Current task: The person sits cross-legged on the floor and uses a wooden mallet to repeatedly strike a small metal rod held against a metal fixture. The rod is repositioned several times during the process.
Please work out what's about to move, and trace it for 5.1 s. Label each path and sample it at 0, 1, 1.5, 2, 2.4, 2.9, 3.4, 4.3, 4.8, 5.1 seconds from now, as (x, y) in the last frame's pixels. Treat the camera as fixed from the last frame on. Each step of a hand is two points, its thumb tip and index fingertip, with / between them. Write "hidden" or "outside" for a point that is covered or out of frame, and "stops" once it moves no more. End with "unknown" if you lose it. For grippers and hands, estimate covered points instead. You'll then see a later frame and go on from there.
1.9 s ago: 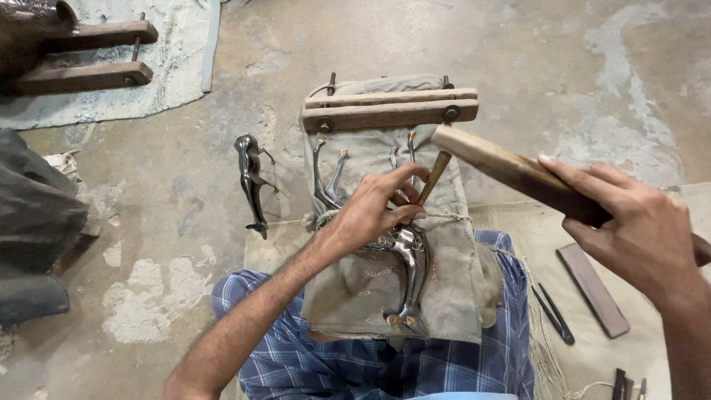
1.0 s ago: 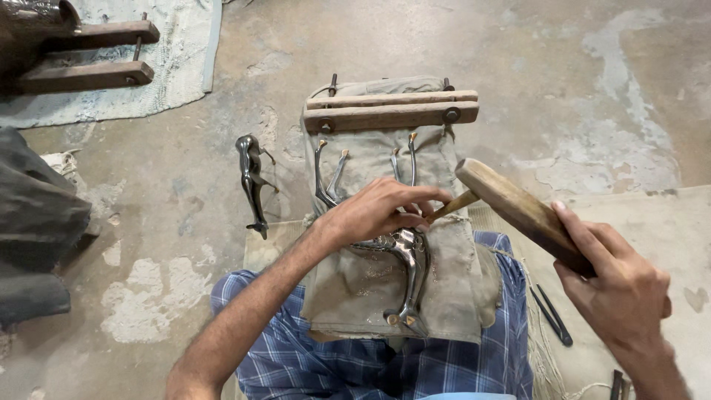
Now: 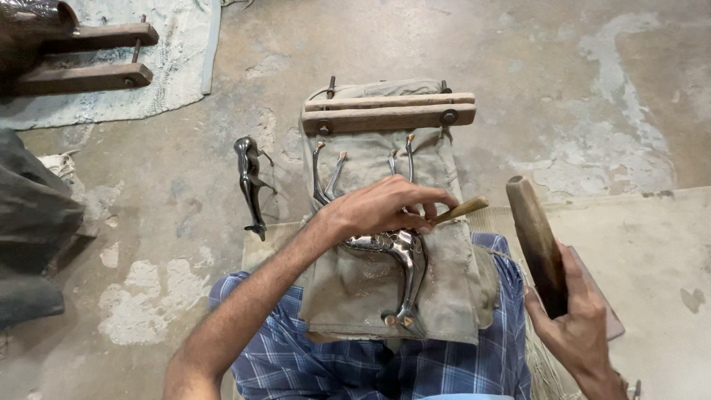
long wooden mallet stick: (549, 273) (546, 277) (534, 189) (511, 113) (518, 122) (538, 158) (553, 178) (552, 231) (560, 236) (537, 192)
small brownish metal chisel rod: (455, 212) (439, 197) (385, 181) (384, 184) (389, 179) (406, 184) (421, 186) (445, 218) (388, 185) (376, 186)
left hand: (427, 230)/(455, 204) (417, 215)/(440, 190) (404, 204)/(385, 177) (403, 205)/(381, 182) (403, 205)/(385, 174) (410, 211)/(401, 176) (415, 216)/(417, 176) (420, 233)/(446, 210) (399, 212)/(385, 172) (394, 205)/(375, 177)
right hand: (523, 289)/(556, 241) (537, 298)/(557, 245) (537, 222)/(530, 164) (520, 122)/(468, 102) (526, 135)/(481, 101) (552, 188)/(513, 138) (568, 209)/(541, 155) (565, 248)/(568, 215) (559, 264)/(557, 203) (543, 223)/(532, 167)

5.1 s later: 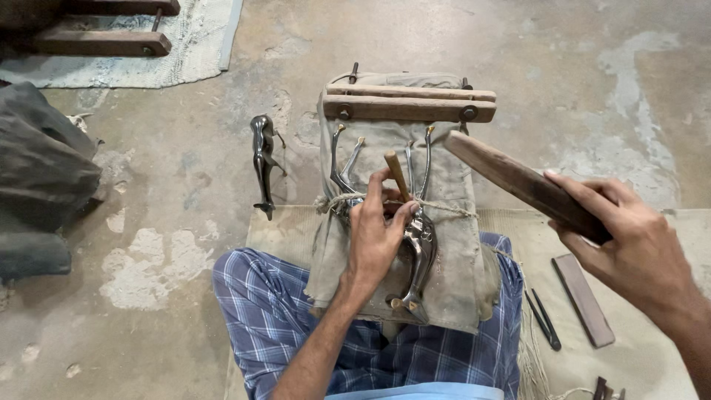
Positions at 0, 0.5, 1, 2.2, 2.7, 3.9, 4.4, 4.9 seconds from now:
long wooden mallet stick: (558, 203) (525, 131) (513, 127) (531, 160) (585, 234) (551, 156) (547, 140) (541, 150)
small brownish metal chisel rod: (399, 180) (392, 186) (386, 194) (432, 188) (458, 210) (412, 188) (410, 189) (401, 190)
left hand: (414, 201)/(398, 171) (408, 204)/(393, 183) (403, 207)/(386, 186) (431, 216)/(434, 176) (439, 230)/(464, 196) (421, 213)/(409, 178) (421, 213)/(407, 179) (418, 210)/(400, 184)
right hand: (560, 234)/(556, 178) (535, 155)/(496, 114) (491, 123)/(447, 104) (525, 189)/(546, 130) (568, 252)/(595, 189) (556, 193)/(545, 129) (547, 163)/(520, 109) (542, 166)/(501, 134)

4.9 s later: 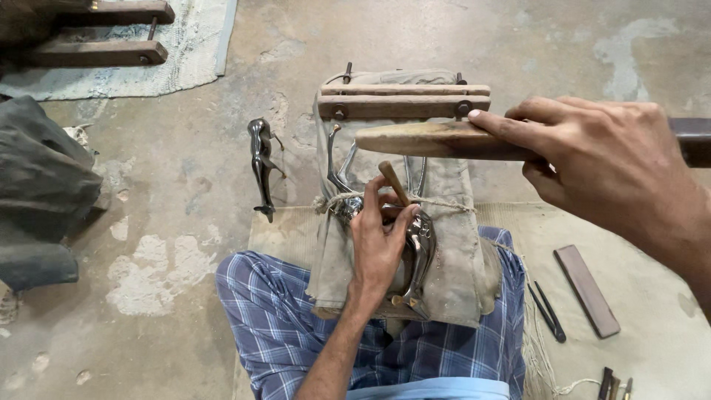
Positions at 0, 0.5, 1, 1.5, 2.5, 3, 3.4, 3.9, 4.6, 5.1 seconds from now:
long wooden mallet stick: (533, 141) (535, 142) (543, 154) (571, 209) (547, 284) (557, 281) (549, 287) (555, 278) (554, 258) (544, 149)
small brownish metal chisel rod: (397, 187) (398, 189) (411, 191) (446, 195) (470, 199) (482, 223) (481, 234) (479, 224) (425, 178) (413, 180)
left hand: (414, 206)/(395, 181) (415, 209)/(395, 180) (422, 212)/(405, 179) (433, 223)/(444, 184) (448, 221)/(473, 188) (449, 233)/(488, 211) (449, 226)/(485, 219) (448, 227)/(481, 210) (431, 205)/(422, 172) (426, 203)/(410, 171)
right hand: (535, 157)/(493, 126) (538, 148)/(485, 130) (548, 174)/(502, 143) (572, 232)/(557, 182) (534, 305)/(560, 258) (535, 297)/(573, 255) (534, 299)/(561, 263) (541, 293)/(571, 256) (540, 279)/(557, 225) (549, 180)/(527, 120)

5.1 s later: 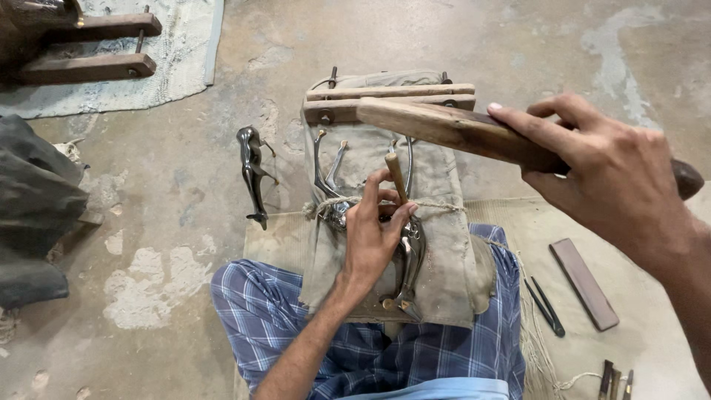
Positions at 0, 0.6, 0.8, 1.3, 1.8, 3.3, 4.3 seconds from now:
long wooden mallet stick: (522, 142) (528, 124) (541, 134) (572, 155) (577, 192) (585, 281) (534, 277)
small brownish metal chisel rod: (398, 180) (405, 178) (413, 177) (427, 180) (441, 186) (459, 232) (460, 247)
left hand: (411, 202)/(394, 171) (415, 203)/(400, 171) (419, 207)/(408, 171) (421, 210)/(424, 172) (422, 215)/(437, 177) (428, 228)/(464, 217) (416, 223)/(452, 230)
right hand: (529, 173)/(503, 114) (535, 152)/(505, 91) (544, 162)/(515, 97) (573, 191)/(575, 116) (561, 211)/(575, 147) (557, 270)/(608, 251) (533, 274)/(545, 250)

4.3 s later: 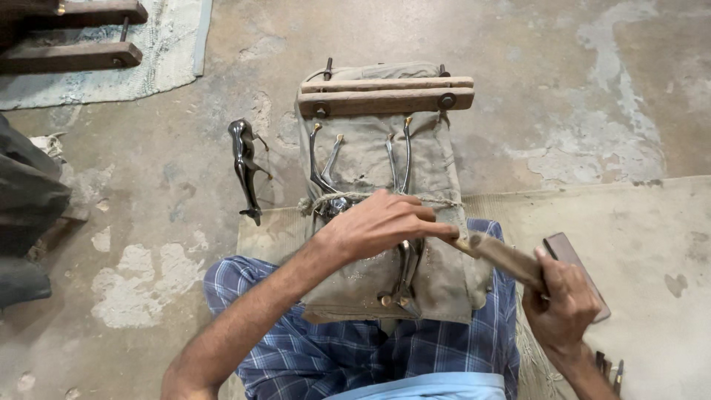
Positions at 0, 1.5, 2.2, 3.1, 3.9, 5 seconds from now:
long wooden mallet stick: (531, 273) (526, 130) (500, 123) (526, 136) (550, 165) (539, 256)
small brownish metal chisel rod: (460, 244) (402, 180) (383, 193) (393, 186) (416, 186) (456, 219)
left hand: (416, 220)/(452, 227) (410, 210)/(398, 174) (403, 211)/(379, 184) (407, 208)/(390, 177) (418, 213)/(413, 175) (422, 226)/(457, 209)
right hand: (530, 270)/(543, 247) (532, 161)/(503, 100) (511, 137)/(462, 95) (528, 149)/(482, 117) (553, 178)/(520, 142) (535, 266)/(550, 228)

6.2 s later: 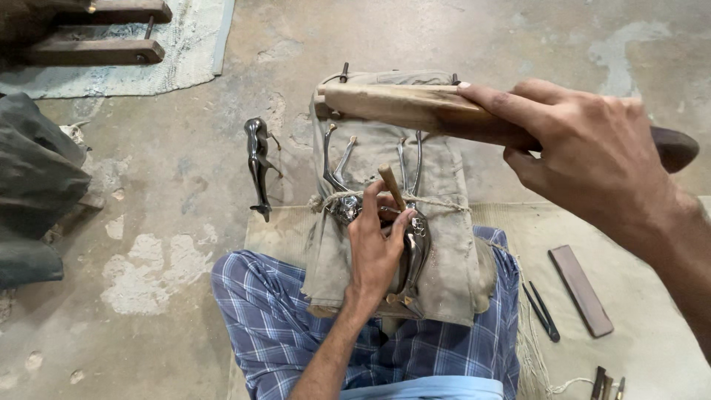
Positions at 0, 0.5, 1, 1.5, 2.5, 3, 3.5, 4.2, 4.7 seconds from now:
long wooden mallet stick: (511, 122) (525, 132) (552, 175) (569, 229) (534, 226) (551, 149) (563, 189) (580, 270) (540, 300)
small brownish metal chisel rod: (394, 191) (409, 183) (430, 187) (459, 209) (417, 183) (416, 183) (427, 192) (469, 231) (468, 254)
left hand: (410, 210)/(391, 182) (418, 210)/(405, 178) (428, 217)/(428, 177) (436, 231)/(461, 198) (420, 214)/(413, 174) (418, 212)/(412, 175) (426, 221)/(425, 184) (436, 239)/(472, 218) (437, 239)/(469, 241)
right hand: (513, 145)/(480, 97) (529, 162)/(509, 104) (549, 203)/(535, 139) (557, 254)/(575, 199) (536, 253)/(521, 206) (565, 180)/(541, 126) (567, 219)/(550, 161) (548, 281)/(577, 255) (533, 305)/(547, 290)

